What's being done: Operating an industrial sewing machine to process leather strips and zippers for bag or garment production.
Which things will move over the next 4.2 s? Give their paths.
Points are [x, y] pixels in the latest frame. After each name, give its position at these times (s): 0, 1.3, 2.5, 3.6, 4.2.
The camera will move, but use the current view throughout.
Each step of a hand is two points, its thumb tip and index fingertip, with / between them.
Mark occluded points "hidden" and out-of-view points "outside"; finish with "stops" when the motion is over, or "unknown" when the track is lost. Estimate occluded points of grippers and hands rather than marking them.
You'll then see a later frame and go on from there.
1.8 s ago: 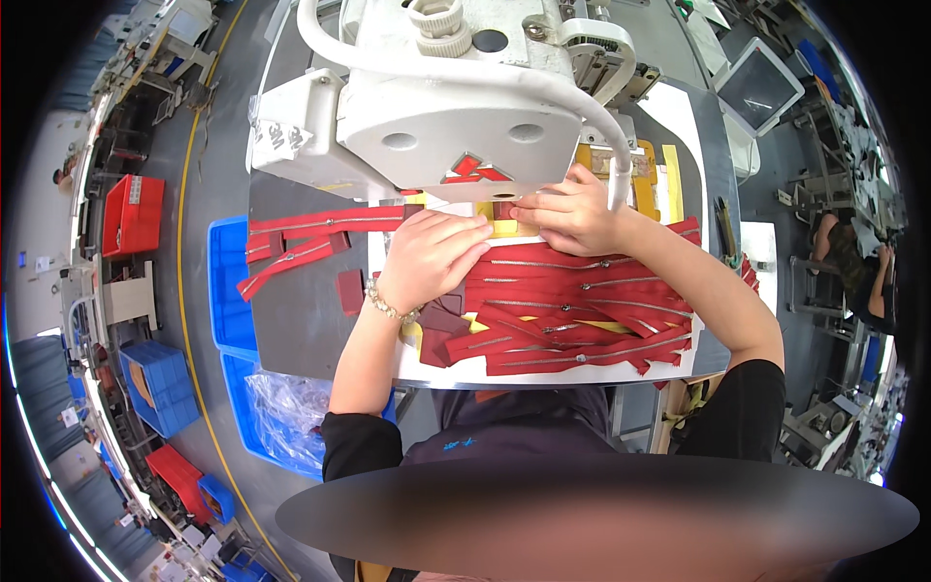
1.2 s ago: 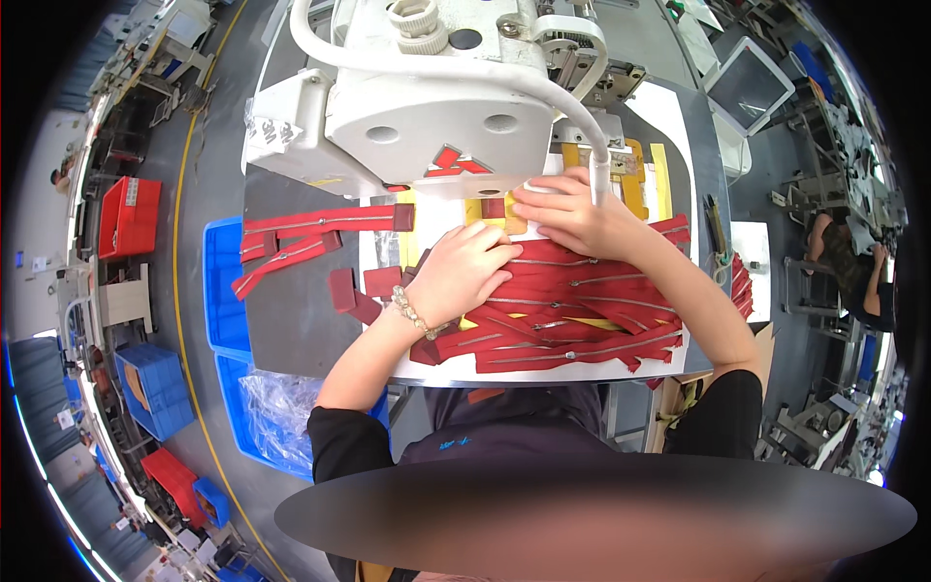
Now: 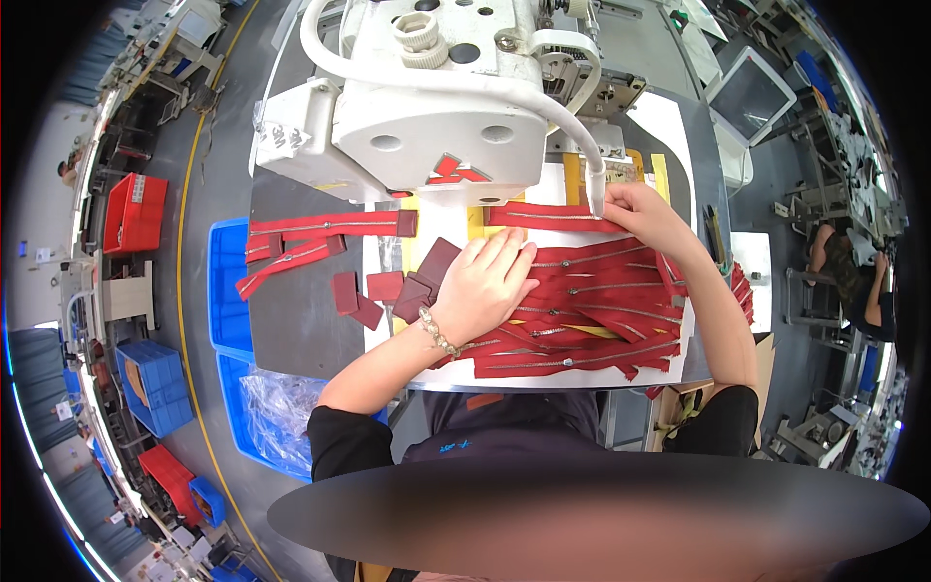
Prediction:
red zipper: [576, 220] [574, 209] [643, 187] hidden hidden
left hand: [530, 284]/[531, 246] [514, 279]/[522, 258] [522, 307]/[523, 273] [515, 296]/[541, 258] [497, 205]/[507, 166]
right hand: [598, 208]/[608, 218] [556, 180]/[548, 164] [587, 244]/[566, 220] [581, 249]/[565, 226] [583, 252]/[570, 231]

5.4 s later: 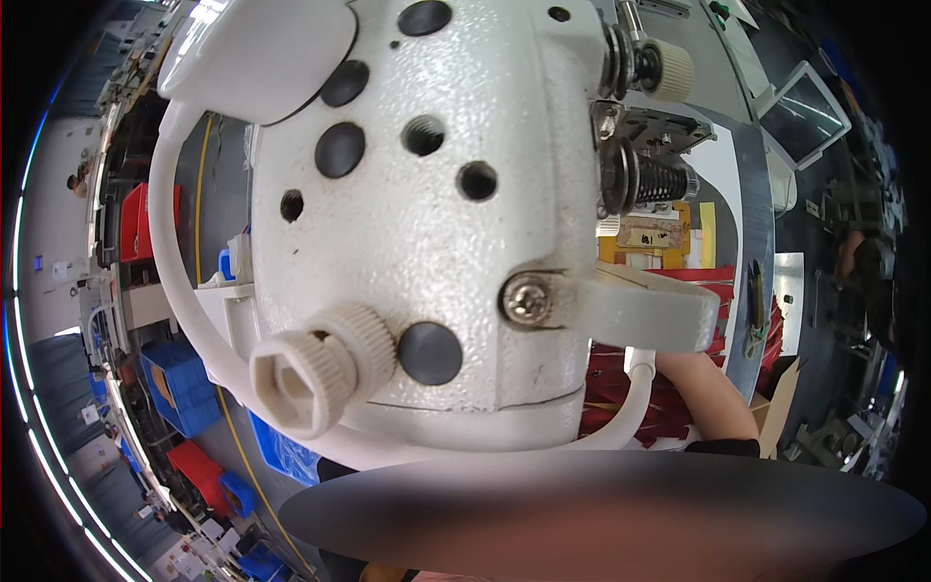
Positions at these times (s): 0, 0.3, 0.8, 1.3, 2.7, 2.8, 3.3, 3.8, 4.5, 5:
red zipper: [684, 275] [683, 279] [682, 286] [687, 333] hidden hidden hidden [598, 351] [605, 365] [604, 353]
left hand: [530, 364]/[534, 321] [527, 372]/[528, 328] [534, 371]/[537, 322] [535, 362]/[542, 326] [487, 311]/[497, 304] [492, 310]/[499, 300] [498, 314]/[508, 292] [503, 314]/[517, 290] [488, 307]/[497, 275] [485, 309]/[503, 281]
right hand: [604, 320]/[586, 289] [605, 317]/[594, 297] [609, 320]/[592, 291] [575, 315]/[564, 299] [563, 318]/[550, 301] [560, 320]/[547, 303] [564, 319]/[554, 302] [550, 314]/[534, 287] [545, 311]/[531, 279] [545, 313]/[532, 279]

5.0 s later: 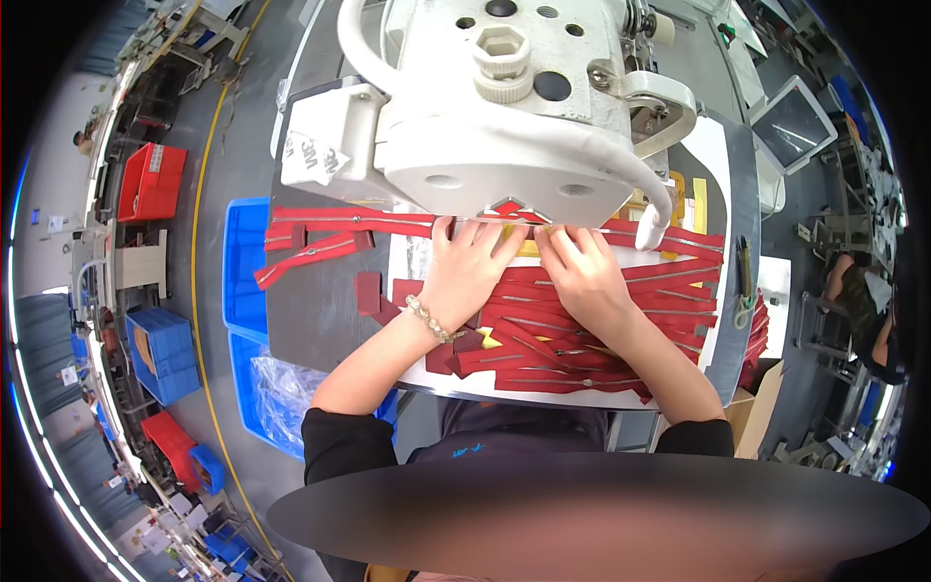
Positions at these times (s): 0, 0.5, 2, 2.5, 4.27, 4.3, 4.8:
red zipper: [626, 233] [629, 235] [665, 260] [665, 260] [665, 260] [665, 260] [623, 260]
red zipper with leather end: [358, 220] [358, 220] [362, 214] [330, 217] [361, 210] [360, 211] [356, 217]
left hand: [499, 253]/[519, 229] [500, 248]/[517, 225] [494, 238]/[496, 215] [495, 221]/[498, 182] [480, 234]/[489, 215] [480, 234]/[489, 216] [467, 227]/[488, 211]
right hand: [554, 261]/[546, 228] [553, 258]/[546, 225] [562, 261]/[554, 239] [562, 249]/[556, 232] [569, 238]/[566, 219] [570, 229]/[567, 209] [576, 206]/[588, 177]

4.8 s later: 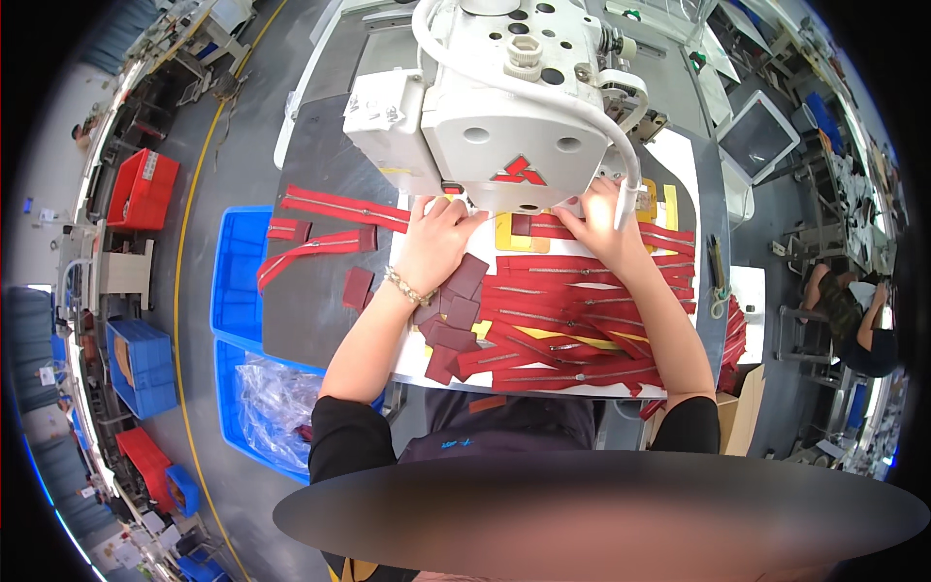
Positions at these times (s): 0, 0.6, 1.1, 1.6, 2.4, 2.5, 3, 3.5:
red zipper: [608, 231] [592, 238] [588, 235] [604, 235] [621, 236] [616, 238] [576, 250] [563, 251]
maroon leather tab: [521, 226] [526, 225] [525, 225] [525, 224] [535, 232] [521, 250] stops
red zipper with leather end: [364, 212] [366, 211] [364, 209] [365, 210] [380, 212] [383, 215] [370, 218] [371, 220]
left hand: [464, 229]/[484, 214] [470, 230]/[494, 215] [473, 229]/[496, 215] [475, 232]/[496, 216] [492, 239]/[503, 224] [495, 243]/[503, 232] [493, 244]/[486, 253] [498, 240]/[482, 251]
right hand: [562, 211]/[572, 185] [562, 212]/[575, 224] [561, 214]/[574, 227] [536, 226]/[543, 225] [557, 245]/[551, 230] [546, 257]/[545, 245] [520, 276]/[514, 290] [520, 266]/[509, 279]

